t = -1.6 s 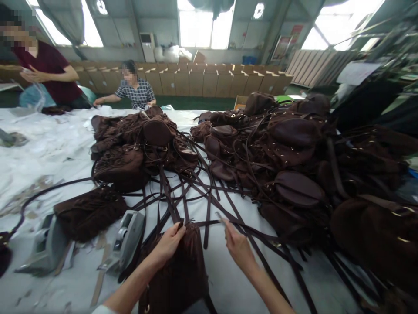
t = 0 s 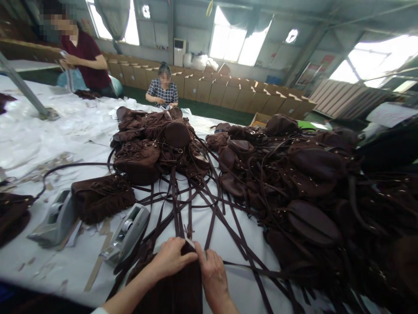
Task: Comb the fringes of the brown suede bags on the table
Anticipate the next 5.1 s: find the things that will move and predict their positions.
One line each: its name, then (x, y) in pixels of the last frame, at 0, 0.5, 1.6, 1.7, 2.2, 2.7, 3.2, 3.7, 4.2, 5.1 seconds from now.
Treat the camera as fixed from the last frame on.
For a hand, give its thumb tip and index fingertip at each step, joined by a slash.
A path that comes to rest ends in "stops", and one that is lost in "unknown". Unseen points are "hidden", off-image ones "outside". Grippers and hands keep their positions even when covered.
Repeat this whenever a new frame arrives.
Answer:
brown suede fringed bag: (175, 283) (169, 281) (165, 286) (166, 284) (177, 283) (181, 273) (189, 267) (191, 268) (184, 273) (184, 271)
small pale plastic comb: (192, 245) (208, 242) (217, 259) (208, 262) (214, 275) (212, 255) (211, 238) (231, 237) (206, 278) (229, 261)
left hand: (192, 255)/(188, 249) (196, 262)/(194, 276) (184, 274)/(191, 259) (190, 285)/(197, 262) (207, 244)/(204, 250) (206, 252)/(214, 257) (206, 249)/(204, 224) (207, 235)/(210, 233) (217, 246)/(231, 242) (195, 247)/(198, 254)
right hand: (206, 259)/(197, 243) (216, 249)/(211, 240) (221, 232)/(217, 232) (212, 251)/(207, 253) (227, 286)/(220, 270) (203, 244)/(201, 240) (210, 237)/(204, 231) (225, 236)/(224, 234) (203, 243)/(195, 254) (229, 252)/(228, 238)

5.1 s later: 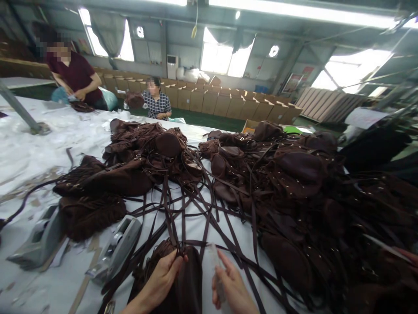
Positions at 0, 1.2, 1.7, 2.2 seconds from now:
brown suede fringed bag: (171, 279) (153, 290) (149, 293) (157, 295)
small pale plastic comb: (216, 265) (209, 268) (228, 269) (206, 278)
left hand: (182, 254)/(186, 261) (183, 288)/(185, 296) (182, 285)/(180, 289) (142, 276)/(148, 276)
right hand: (215, 255)/(217, 243) (213, 266)/(205, 280) (243, 257)/(234, 262) (201, 275)/(205, 295)

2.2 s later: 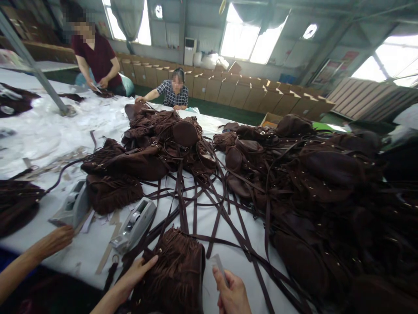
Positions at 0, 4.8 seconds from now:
brown suede fringed bag: (171, 274) (168, 246)
left hand: (159, 256)/(162, 255) (166, 264)/(175, 258)

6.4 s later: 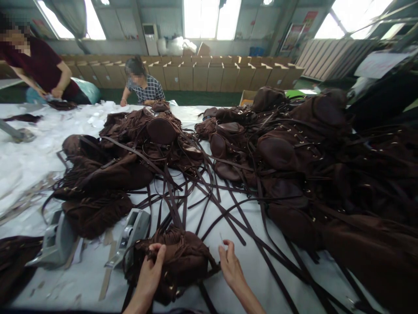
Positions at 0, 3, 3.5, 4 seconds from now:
brown suede fringed bag: (173, 263) hidden hidden (186, 266)
small pale plastic comb: (223, 242) (244, 232) (212, 239) (203, 228)
right hand: (219, 243)/(219, 241) (251, 261)/(247, 235) (226, 254)/(214, 236) (215, 242)/(205, 225)

